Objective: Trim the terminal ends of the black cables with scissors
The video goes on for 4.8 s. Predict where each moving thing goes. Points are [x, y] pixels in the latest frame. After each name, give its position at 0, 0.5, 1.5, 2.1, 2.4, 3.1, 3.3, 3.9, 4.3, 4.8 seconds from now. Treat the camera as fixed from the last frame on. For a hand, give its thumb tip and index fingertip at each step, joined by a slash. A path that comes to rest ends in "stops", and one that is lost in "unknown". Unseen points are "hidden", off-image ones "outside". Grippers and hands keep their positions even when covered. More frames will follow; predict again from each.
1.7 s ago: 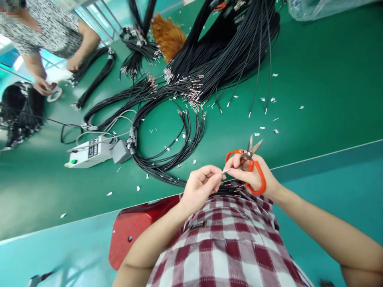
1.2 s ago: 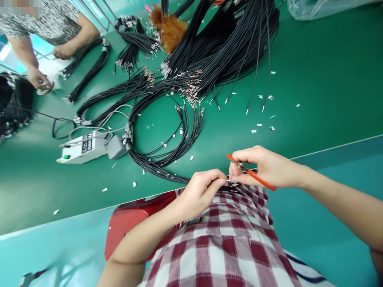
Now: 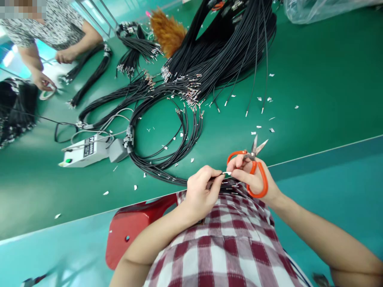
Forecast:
orange-handled scissors: [251, 164] [242, 161] [242, 162] [245, 160] [244, 158] [243, 159] [244, 156] [244, 154] [240, 168] [240, 177]
black cable with stripped end: [223, 174] [217, 169] [215, 167] [218, 167] [218, 166] [218, 164] [218, 164] [220, 165] [214, 162] [220, 165]
left hand: [221, 176]/[222, 180] [220, 167]/[219, 175] [217, 167]/[215, 174] [219, 170]/[220, 173] [218, 169]/[220, 171] [222, 163]/[218, 170] [222, 164]/[218, 171] [220, 167]/[221, 171] [217, 161]/[218, 167] [223, 165]/[222, 171]
right hand: [230, 169]/[238, 166] [222, 165]/[231, 163] [221, 166]/[229, 165] [221, 166]/[232, 161] [222, 166]/[232, 161] [222, 162]/[230, 159] [221, 161]/[231, 157] [221, 163]/[233, 156] [222, 169]/[231, 168] [222, 180]/[234, 184]

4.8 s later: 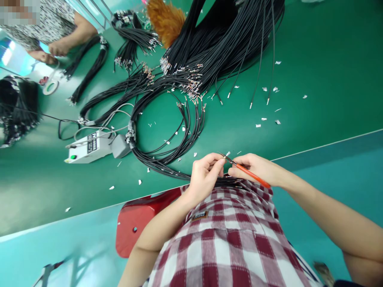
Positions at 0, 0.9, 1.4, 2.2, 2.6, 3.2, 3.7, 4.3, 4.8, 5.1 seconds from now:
orange-handled scissors: [245, 171] [244, 174] [266, 161] [246, 189] [250, 165] [253, 158] [247, 167] [252, 144] [244, 153] [257, 151]
black cable with stripped end: [224, 159] [224, 161] [229, 165] [232, 179] [237, 182] [235, 172] [226, 167] [223, 156] [224, 157] [225, 159]
left hand: [227, 158]/[226, 164] [226, 159]/[225, 165] [229, 166]/[231, 169] [236, 178]/[241, 188] [233, 184]/[238, 185] [227, 174]/[238, 171] [226, 168]/[227, 170] [228, 156]/[222, 163] [229, 157]/[223, 164] [228, 160]/[226, 164]
right hand: [226, 174]/[238, 177] [223, 171]/[243, 176] [243, 166]/[253, 166] [247, 177]/[251, 186] [244, 184]/[245, 172] [240, 171]/[245, 164] [234, 176]/[240, 171] [231, 148]/[243, 146] [233, 158]/[237, 164] [239, 159]/[249, 153]

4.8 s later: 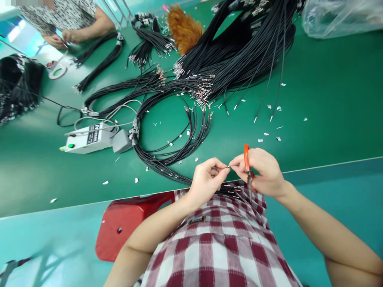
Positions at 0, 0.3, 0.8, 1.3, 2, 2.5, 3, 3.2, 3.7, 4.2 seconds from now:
orange-handled scissors: [248, 165] [260, 165] [250, 179] [245, 183] [246, 180] [261, 167] [245, 173] [242, 173] [242, 172] [251, 195]
black cable with stripped end: [228, 167] [229, 169] [229, 186] [227, 190] [228, 189] [230, 173] [231, 167] [231, 167] [229, 162] [231, 162]
left hand: [232, 168]/[226, 173] [231, 170]/[229, 173] [233, 187]/[231, 187] [231, 192]/[229, 189] [231, 190]/[226, 188] [229, 173]/[232, 178] [231, 168]/[232, 170] [234, 169]/[234, 165] [229, 163]/[229, 164] [233, 160]/[230, 162]
right hand: [236, 169]/[240, 175] [243, 170]/[252, 165] [242, 183]/[247, 176] [235, 194]/[244, 182] [238, 184]/[249, 177] [237, 173]/[250, 173] [224, 176]/[236, 174] [220, 174]/[232, 174] [220, 172]/[234, 174] [246, 184]/[239, 199]

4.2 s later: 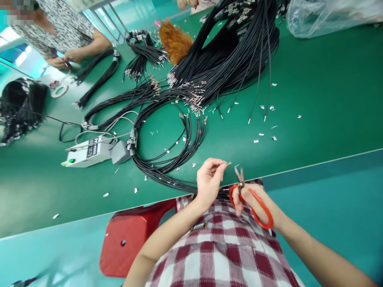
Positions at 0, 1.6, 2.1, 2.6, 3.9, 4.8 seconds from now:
orange-handled scissors: [247, 198] hidden hidden hidden [243, 185] [235, 188]
black cable with stripped end: [226, 165] [234, 167] [217, 151] [215, 151] [216, 163] [216, 163]
left hand: [227, 164]/[225, 166] [232, 169]/[234, 170] [213, 138]/[213, 148] [223, 155]/[216, 155] [220, 164]/[215, 165] [221, 166]/[217, 165]

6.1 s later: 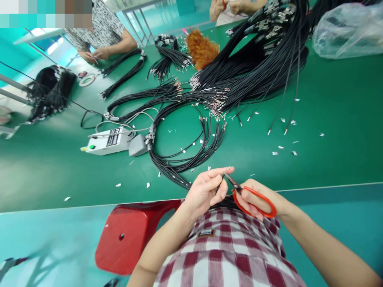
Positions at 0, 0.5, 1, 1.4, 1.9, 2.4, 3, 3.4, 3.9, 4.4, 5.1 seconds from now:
orange-handled scissors: [247, 195] [245, 197] [248, 198] [262, 197] [264, 177] [267, 179] [259, 207] [258, 203] [256, 204] [256, 203] [259, 207]
black cable with stripped end: [221, 179] [222, 178] [225, 177] [229, 176] [237, 179] [240, 185] [235, 177] [235, 179] stops
left hand: [223, 174]/[234, 169] [225, 174]/[234, 167] [226, 177]/[237, 172] [230, 176]/[235, 180] [242, 181]/[238, 187] [247, 184]/[242, 188] [238, 176]/[238, 179] [237, 178]/[239, 178] [236, 180]/[237, 180] [237, 182]/[237, 181] [239, 182]/[239, 182]
right hand: [242, 192]/[250, 214] [248, 183]/[247, 213] [251, 188]/[250, 210] [267, 181]/[256, 205] [240, 180]/[250, 180] [245, 179]/[251, 177] [258, 196]/[252, 225] [255, 189]/[255, 220] [256, 187]/[257, 217] [258, 190]/[259, 217] [259, 187]/[263, 220]

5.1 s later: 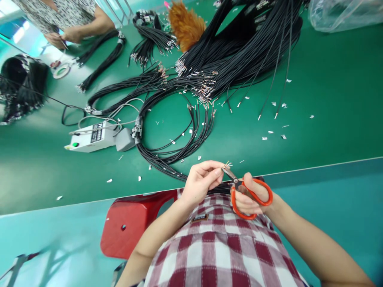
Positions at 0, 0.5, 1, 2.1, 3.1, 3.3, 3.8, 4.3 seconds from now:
orange-handled scissors: [245, 191] [263, 183] [278, 176] [266, 164] [254, 161] [256, 162] [255, 170] [260, 169]
black cable with stripped end: [222, 169] [222, 165] [182, 106] hidden hidden hidden hidden hidden
black cable with stripped end: hidden hidden hidden [238, 170] [230, 168] [231, 167] [230, 168] [223, 163]
left hand: [225, 169]/[226, 169] [224, 165]/[225, 168] [185, 106]/[182, 111] [238, 171]/[237, 176] [234, 167]/[233, 175] [236, 167]/[232, 173] [232, 171]/[230, 176] [228, 163]/[225, 169]
right hand: [245, 173]/[250, 203] [271, 167]/[267, 196] [292, 160]/[278, 186] [247, 167]/[251, 166] [235, 160]/[239, 163] [235, 163]/[241, 164] [234, 167]/[244, 171] [239, 167]/[246, 170]

